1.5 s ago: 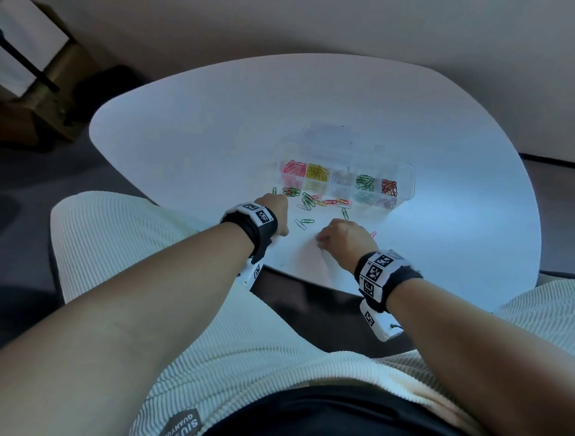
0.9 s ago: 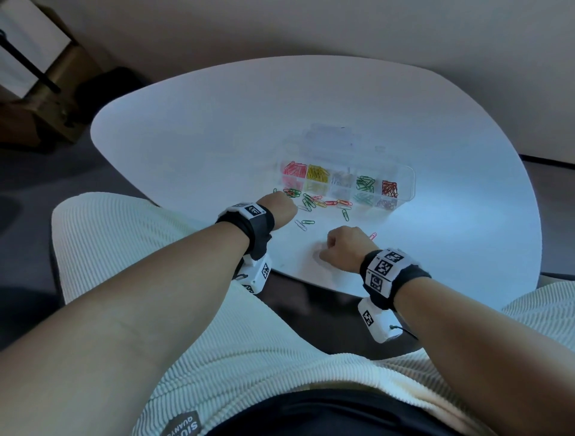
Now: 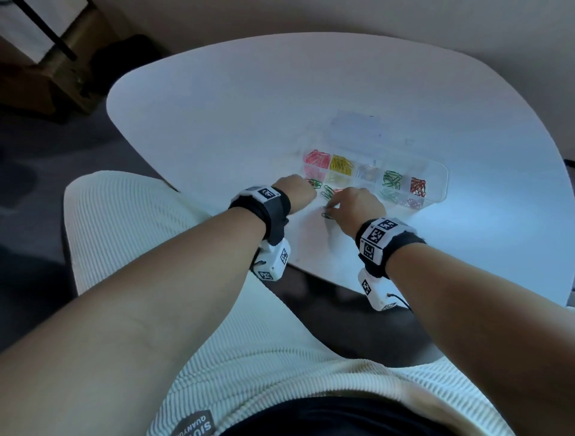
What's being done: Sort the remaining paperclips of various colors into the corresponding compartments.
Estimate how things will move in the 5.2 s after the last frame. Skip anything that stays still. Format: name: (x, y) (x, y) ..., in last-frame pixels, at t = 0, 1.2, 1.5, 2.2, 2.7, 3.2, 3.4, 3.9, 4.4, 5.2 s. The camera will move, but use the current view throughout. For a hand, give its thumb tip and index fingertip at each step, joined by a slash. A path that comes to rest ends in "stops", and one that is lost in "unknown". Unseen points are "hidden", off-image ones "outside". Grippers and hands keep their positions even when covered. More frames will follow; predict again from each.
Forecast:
white paperclip: (334, 207) (410, 225) hidden hidden hidden hidden hidden hidden hidden hidden
green paperclip: (368, 211) (368, 211) (368, 211) (368, 211) (368, 211) (372, 223) stops
left hand: (303, 194)/(301, 201) (340, 179)/(330, 189) (333, 191)/(341, 199) (335, 196)/(339, 194) (333, 200)/(331, 198) (333, 201)/(331, 200) (332, 203)/(328, 202) (330, 207)/(321, 206) (347, 172)/(347, 173) (367, 138)/(369, 152)
right hand: (328, 209)/(327, 209) (404, 227)/(413, 219) (396, 216)/(380, 212) (381, 214)/(369, 207) (380, 216)/(369, 205) (377, 217)/(373, 216) (373, 218)/(377, 218) (380, 223)/(384, 232) (386, 180)/(403, 192) (414, 138)/(393, 158)

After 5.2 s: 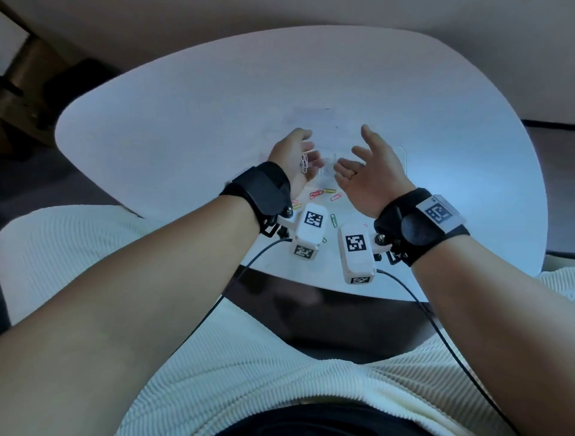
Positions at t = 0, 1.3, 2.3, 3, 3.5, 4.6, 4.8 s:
green paperclip: (333, 220) (344, 246) hidden hidden hidden hidden hidden
left hand: (313, 135)/(318, 148) (310, 239)/(314, 237) (285, 193)/(284, 201) (262, 212)/(251, 204) (253, 212)/(246, 211) (251, 189)/(253, 188) (256, 192)/(249, 192)
right hand: (357, 128)/(346, 151) (351, 249)/(352, 246) (342, 255)/(352, 256) (298, 209)/(289, 207) (284, 210)/(287, 207) (312, 208)/(322, 215) (301, 208)/(302, 204)

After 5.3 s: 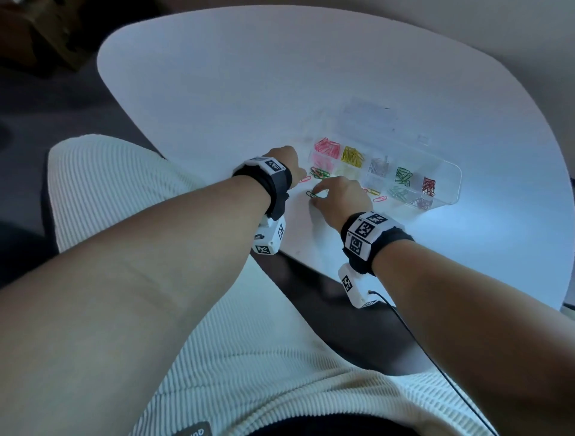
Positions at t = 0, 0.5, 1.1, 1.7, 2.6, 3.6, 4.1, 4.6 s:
pink paperclip: hidden hidden (400, 239) (400, 239) (400, 239) (408, 226) (413, 218) hidden
left hand: (298, 170)/(289, 173) (288, 165)/(290, 168) (303, 176)/(288, 184) (333, 174)/(342, 174) (420, 159)/(419, 169) (344, 194)/(351, 191) (334, 189)/(337, 190) (337, 188)/(333, 200)
right hand: (313, 195)/(313, 191) (321, 217)/(336, 221) (439, 223)/(453, 225) (452, 200)/(451, 209) (472, 148)/(435, 169) (392, 236)/(398, 228) (408, 220)/(402, 220) (390, 209)/(380, 200)

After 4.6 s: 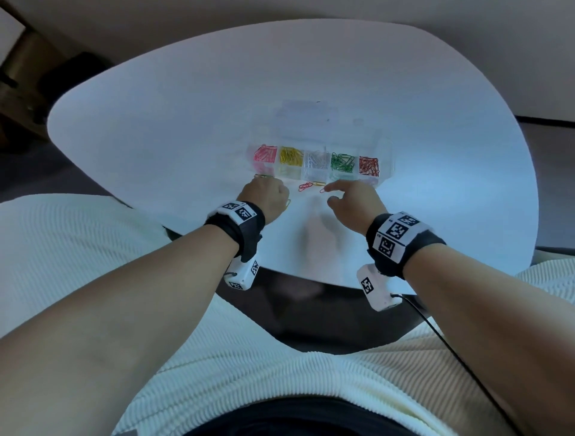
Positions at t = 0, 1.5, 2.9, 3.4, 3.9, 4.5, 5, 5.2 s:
left hand: (278, 189)/(273, 202) (304, 190)/(300, 191) (247, 122)/(258, 129) unknown
right hand: (332, 197)/(323, 190) (327, 210)/(335, 214) (288, 131)/(271, 145) (273, 108)/(268, 131) (284, 112)/(272, 129) (304, 196)/(300, 186) (302, 200)/(303, 198) (304, 203)/(305, 205)

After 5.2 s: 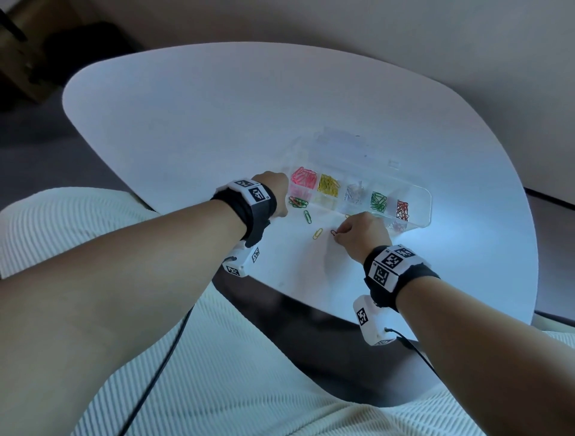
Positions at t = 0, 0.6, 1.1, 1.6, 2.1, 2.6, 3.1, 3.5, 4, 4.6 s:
left hand: (281, 209)/(277, 205) (292, 197)/(288, 204) (295, 198)/(300, 193) (288, 199)/(289, 202) (322, 163)/(313, 175) (310, 155)/(320, 170) (294, 145)/(316, 147) (299, 145)/(319, 146) (302, 153)/(330, 143) (296, 164)/(303, 162)
right hand: (336, 234)/(336, 236) (392, 213)/(390, 210) (377, 211)/(367, 207) (357, 229)/(350, 228) (350, 247)/(349, 233) (348, 250)/(345, 237) (359, 247)/(354, 240) (321, 233)/(325, 235) (322, 245)/(322, 237) (338, 247)/(343, 243)

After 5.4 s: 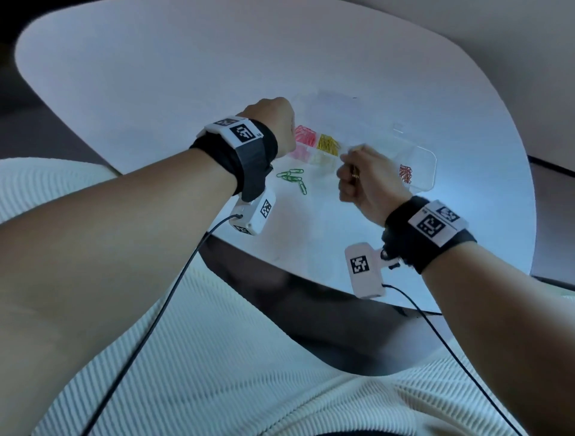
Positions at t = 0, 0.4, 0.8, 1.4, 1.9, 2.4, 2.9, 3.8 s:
left hand: (284, 140)/(291, 141) (287, 169)/(287, 166) (284, 176)/(284, 162) (281, 179)/(282, 174) (277, 180)/(272, 174) (281, 176)/(297, 180) (289, 183)/(295, 192) (288, 187)/(295, 195)
right hand: (343, 165)/(358, 164) (363, 123)/(361, 115) (309, 201)/(292, 188) (340, 201)/(326, 195) (301, 181)/(300, 183) (314, 208)/(328, 209) (337, 217)/(339, 224) (293, 250)/(292, 235)

